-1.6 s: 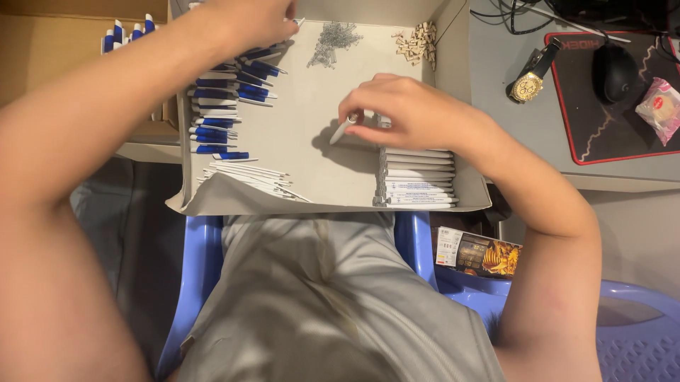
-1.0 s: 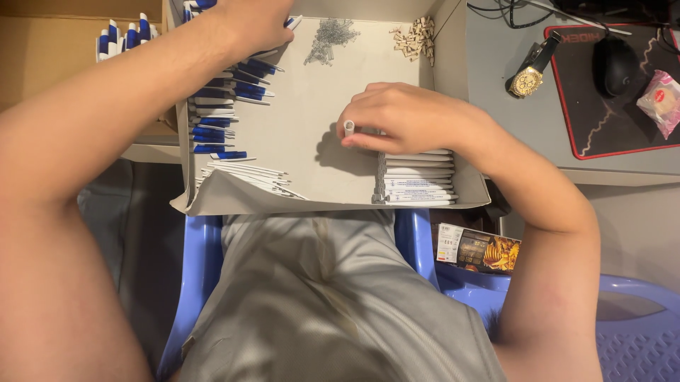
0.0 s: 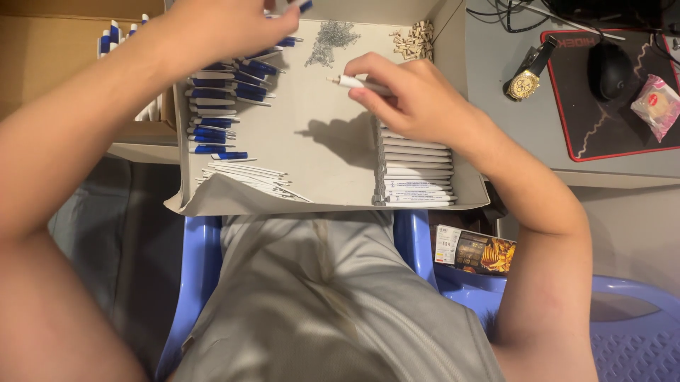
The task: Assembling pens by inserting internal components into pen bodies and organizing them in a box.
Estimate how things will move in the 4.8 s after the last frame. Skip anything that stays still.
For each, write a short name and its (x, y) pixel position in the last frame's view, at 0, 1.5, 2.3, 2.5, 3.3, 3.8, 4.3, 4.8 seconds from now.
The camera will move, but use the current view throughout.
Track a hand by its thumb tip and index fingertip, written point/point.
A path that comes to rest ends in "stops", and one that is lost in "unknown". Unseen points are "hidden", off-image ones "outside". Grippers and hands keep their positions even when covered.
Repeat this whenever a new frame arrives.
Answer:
white pen barrel: (367, 86) (363, 98) (367, 107) (358, 116) (355, 128) stops
blue pen top with white clip: (300, 7) (320, 97) (304, 107) (293, 119) (296, 131) stops
left hand: (297, 10)/(278, 9) (323, 98)/(323, 104) (313, 109)/(319, 119) (294, 126)/(299, 126) (304, 136)/(320, 132) (302, 130)/(320, 125) (305, 135)/(321, 128) (307, 137)/(319, 131)
right hand: (356, 93)/(351, 79) (348, 105)/(338, 100) (371, 117)/(359, 97) (395, 126)/(391, 116) (394, 124)/(383, 129) (388, 130)/(380, 139) (386, 126)/(382, 144) (384, 125)/(395, 151)

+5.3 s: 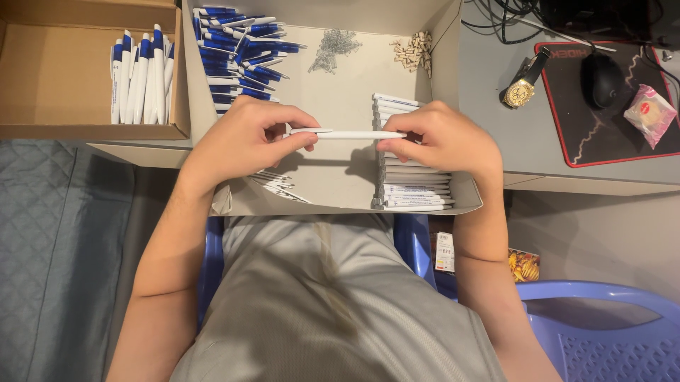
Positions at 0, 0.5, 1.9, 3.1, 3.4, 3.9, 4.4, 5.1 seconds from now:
right hand: (382, 140)/(393, 150) (382, 138)/(397, 156) (380, 139)/(370, 141) (378, 137)/(366, 137) (379, 136)/(365, 139) (379, 135)/(374, 149) (378, 139)/(366, 141) (379, 135)/(379, 153)

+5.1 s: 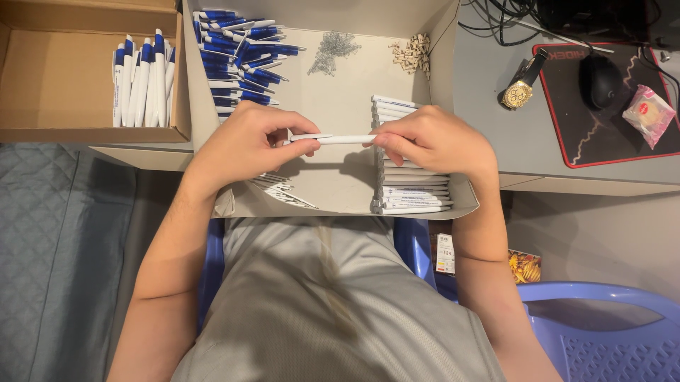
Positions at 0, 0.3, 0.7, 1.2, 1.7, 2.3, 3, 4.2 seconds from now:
right hand: (378, 135)/(379, 153) (378, 140)/(366, 137) (376, 135)/(365, 146) (378, 137)/(366, 138) (378, 136)/(378, 153) (377, 136)/(365, 142) (379, 139)/(368, 134) (380, 136)/(368, 139)

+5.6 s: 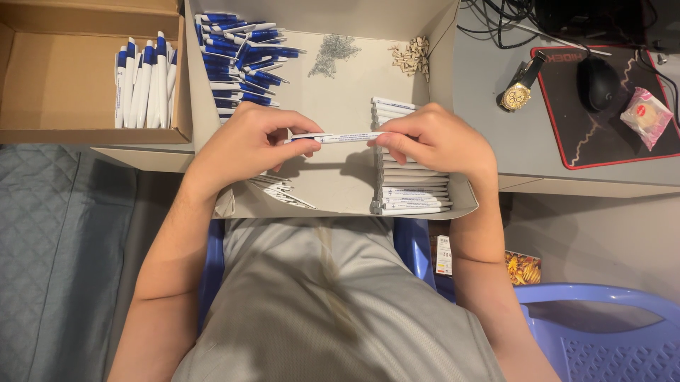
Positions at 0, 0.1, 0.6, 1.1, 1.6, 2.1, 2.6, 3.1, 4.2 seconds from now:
right hand: (379, 134)/(378, 151) (378, 133)/(383, 155) (378, 141)/(371, 139) (378, 135)/(387, 157) (377, 140)/(374, 142) (379, 136)/(384, 153) (378, 132)/(394, 159) (375, 136)/(391, 157) (378, 137)/(372, 147)

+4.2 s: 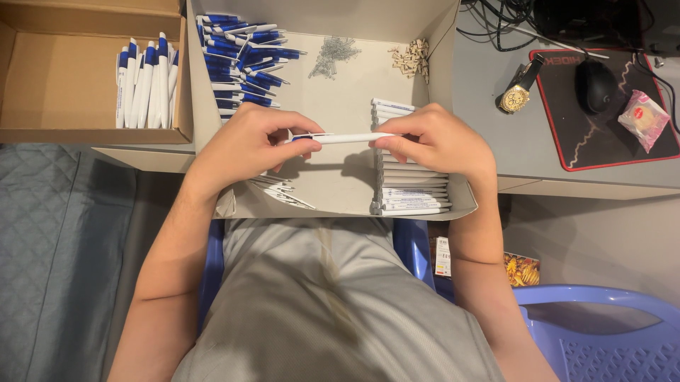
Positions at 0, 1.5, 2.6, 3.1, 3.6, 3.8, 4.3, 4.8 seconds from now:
white pen barrel: (359, 137) (145, 63) hidden hidden hidden hidden hidden hidden
blue pen top with white clip: (304, 138) (140, 18) hidden hidden hidden hidden hidden hidden
thin white ink refill: hidden hidden hidden hidden (282, 185) (289, 147) (305, 62) (306, 96)
left hand: (312, 148)/(322, 141) outside (204, 34)/(194, 38) (275, 187)/(270, 181) (276, 182)/(273, 183) (300, 145)/(293, 149) (315, 62)/(308, 58) (308, 99)/(303, 94)
right hand: (379, 138)/(372, 148) (382, 140)/(376, 149) (383, 142)/(379, 149) (388, 139)/(380, 143) (388, 143)/(383, 144) (389, 145)/(382, 145) (381, 154)/(381, 157) (365, 181)/(364, 181)

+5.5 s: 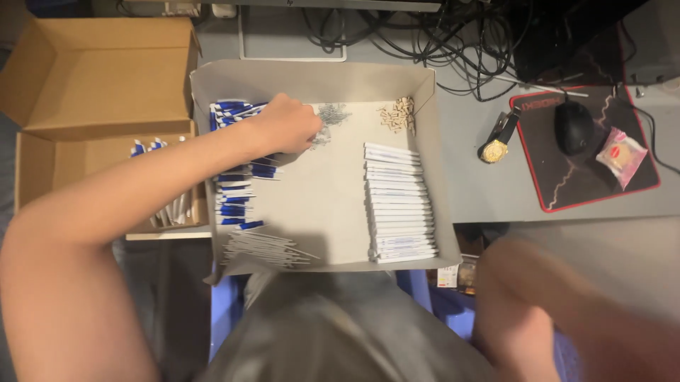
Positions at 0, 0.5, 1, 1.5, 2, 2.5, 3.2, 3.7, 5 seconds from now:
thin white ink refill: hidden hidden hidden hidden hidden hidden (330, 69) (361, 146) (357, 147)
left hand: (304, 138)/(303, 136) (313, 141)/(311, 142) (297, 112)/(295, 118) (302, 100)/(301, 93) (303, 98)/(301, 96) (310, 100)/(305, 95) (320, 86)/(312, 81) (353, 151)/(347, 146) (348, 149)/(333, 153)
right hand: (408, 222)/(401, 210) (419, 203)/(417, 195) (421, 193)/(422, 190) (429, 189)/(433, 188) (440, 182)/(450, 184) (381, 148)/(389, 152) (381, 146)/(384, 152) (383, 155)/(375, 157) (384, 148)/(376, 154)

